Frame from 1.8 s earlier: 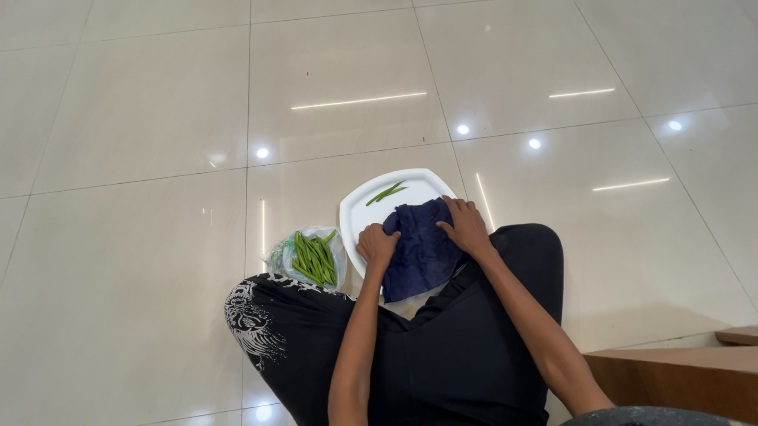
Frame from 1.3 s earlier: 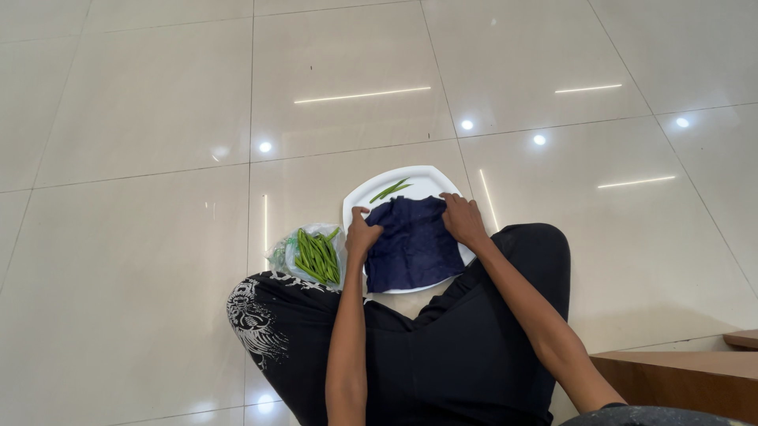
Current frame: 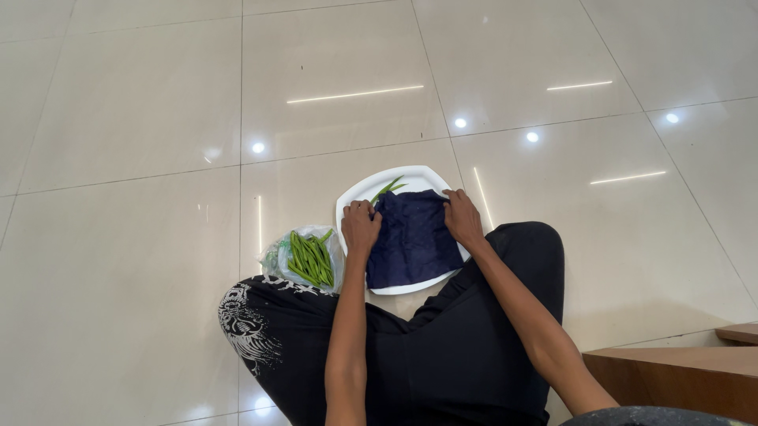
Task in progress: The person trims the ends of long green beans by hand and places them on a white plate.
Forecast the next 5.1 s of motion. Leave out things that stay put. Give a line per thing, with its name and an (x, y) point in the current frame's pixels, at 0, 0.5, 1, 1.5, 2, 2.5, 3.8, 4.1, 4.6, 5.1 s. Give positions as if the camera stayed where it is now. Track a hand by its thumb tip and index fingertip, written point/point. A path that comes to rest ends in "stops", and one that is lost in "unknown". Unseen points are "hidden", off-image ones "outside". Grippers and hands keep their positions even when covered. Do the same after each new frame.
left hand: (379, 214)/(371, 213) (396, 223)/(374, 208) (366, 243)/(375, 243) (378, 257)/(378, 250) (381, 260)/(380, 251) (380, 262)/(386, 258) (369, 227)/(365, 223) (384, 255)/(374, 226) (380, 253)/(377, 237) (368, 237)/(375, 238)
right hand: (445, 203)/(444, 191) (425, 214)/(437, 182) (453, 232)/(434, 224) (473, 222)/(464, 220) (443, 245)/(434, 240) (455, 245)/(450, 243) (448, 214)/(442, 209) (421, 253)/(419, 213) (430, 241)/(428, 227) (447, 233)/(434, 232)

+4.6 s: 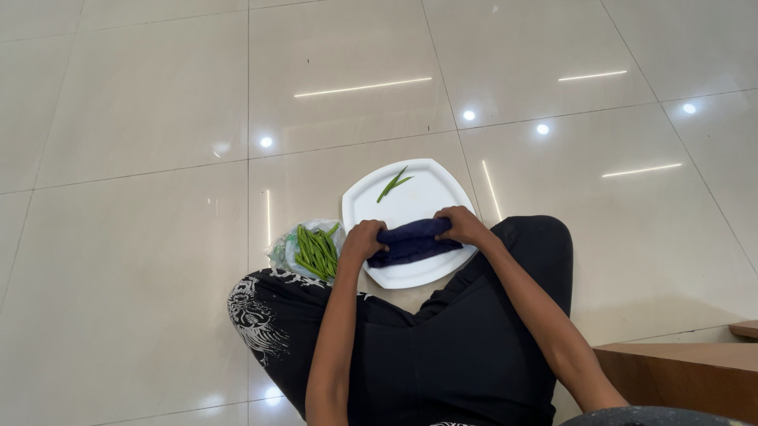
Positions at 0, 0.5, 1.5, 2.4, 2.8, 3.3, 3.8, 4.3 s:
left hand: (385, 251)/(383, 235) (373, 236)/(380, 237) (407, 243)/(394, 221) (375, 243)/(372, 233) (391, 237)/(369, 245) (395, 243)/(389, 230) (405, 247)/(409, 227) (408, 242)/(404, 229)
right hand: (436, 239)/(435, 225) (454, 232)/(440, 231) (418, 253)/(435, 220) (446, 232)/(443, 227) (432, 234)/(450, 231) (426, 235)/(441, 219) (436, 230)/(435, 232) (429, 244)/(435, 224)

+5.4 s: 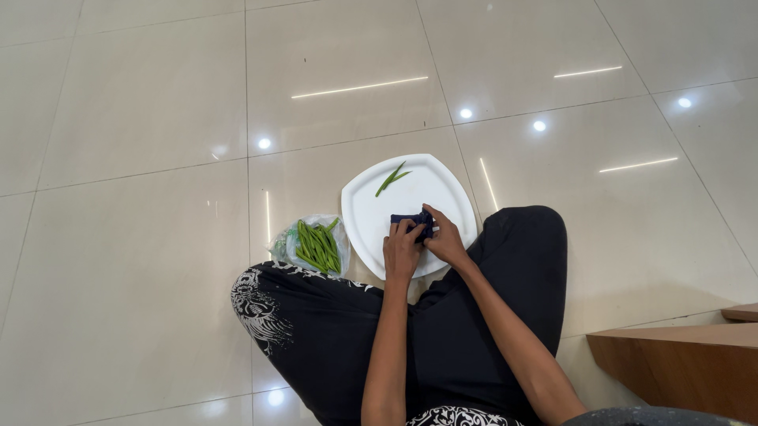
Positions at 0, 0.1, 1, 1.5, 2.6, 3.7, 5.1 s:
dark blue cloth: (415, 225) (415, 224) (420, 224) (420, 226) (400, 221) (393, 224) (398, 232)
left hand: (420, 244)/(423, 224) (417, 245)/(422, 224) (406, 226)/(400, 227) (418, 242)/(419, 229) (398, 228)/(394, 212) (313, 240)/(315, 241) (312, 240)/(315, 244)
right hand: (429, 241)/(424, 204) (431, 237)/(431, 205) (436, 216)/(439, 221) (437, 219)/(441, 221) (417, 241)/(402, 220) (401, 231)/(390, 217) (410, 236)/(397, 224)

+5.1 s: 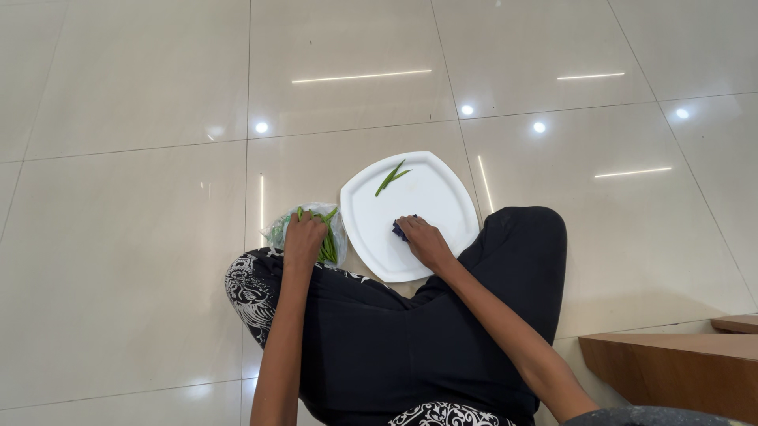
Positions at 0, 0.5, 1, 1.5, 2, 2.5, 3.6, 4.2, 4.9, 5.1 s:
dark blue cloth: (402, 228) (426, 213) (410, 214) (404, 217) (403, 219) (404, 219) (404, 224) (403, 223) (398, 225) (404, 220)
long green bean: (310, 214) (359, 216) hidden hidden hidden hidden hidden hidden hidden hidden
left hand: (315, 231)/(317, 236) (358, 219)/(359, 212) (400, 217)/(409, 208) (392, 216)/(395, 200) (390, 215)/(393, 202) (392, 213)/(395, 202) (394, 215)/(398, 207) (390, 215)/(393, 208) stops
right hand: (413, 233)/(401, 220) (425, 222)/(424, 197) (416, 226)/(406, 206) (412, 227)/(398, 213) (411, 227)/(397, 213) (414, 228)/(400, 212) (415, 232)/(402, 214) (414, 232)/(402, 212) (406, 233)/(394, 219) (412, 228)/(401, 212)

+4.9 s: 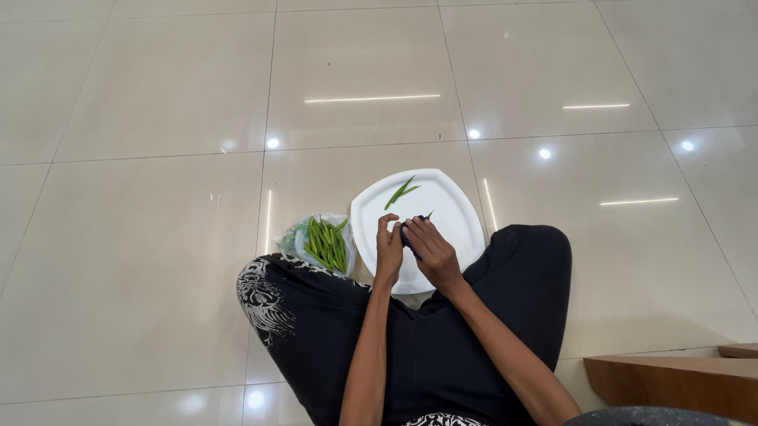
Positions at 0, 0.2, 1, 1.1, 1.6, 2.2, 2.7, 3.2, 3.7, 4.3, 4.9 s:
dark blue cloth: (409, 232) (414, 227) (423, 225) (428, 223) (390, 227) (409, 226) (421, 221) (414, 228) (426, 221) stops
left hand: (400, 224)/(402, 220) (401, 224)/(401, 219) (406, 224)/(407, 212) (406, 225)/(405, 213) (379, 225)/(378, 211) (394, 218)/(402, 208) (405, 220)/(404, 206) (407, 223)/(411, 211) (402, 222)/(407, 209) (397, 220)/(418, 218) (396, 218)/(418, 215)
right hand: (416, 241)/(405, 226) (421, 236)/(412, 219) (430, 230)/(424, 211) (432, 229)/(428, 209) (395, 237)/(386, 220) (415, 235)/(405, 218) (428, 228)/(420, 210) (419, 235)/(409, 219) (431, 227)/(424, 208) (430, 233)/(420, 214) (433, 228)/(425, 210)

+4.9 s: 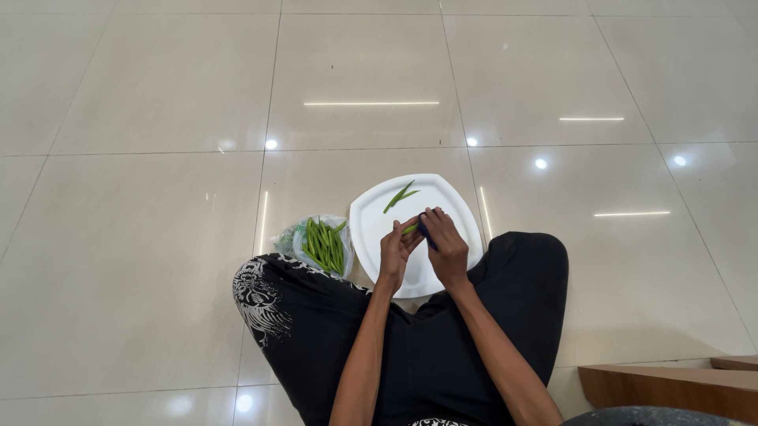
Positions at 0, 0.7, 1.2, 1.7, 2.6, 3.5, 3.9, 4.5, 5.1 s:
dark blue cloth: (424, 227) (433, 227) (412, 235) (428, 227) (416, 229) (437, 226) (412, 237) (410, 237) (404, 262)
long green bean: (411, 230) (416, 227) (424, 221) (412, 223) hidden (420, 229) (412, 234) (399, 241) (394, 227)
right hand: (430, 233)/(423, 215) (434, 233)/(433, 210) (419, 241)/(406, 226) (431, 233)/(429, 212) (425, 236)/(413, 220) (439, 231)/(435, 210) (416, 246)/(405, 228) (420, 244)/(407, 226) (408, 262)/(392, 247)

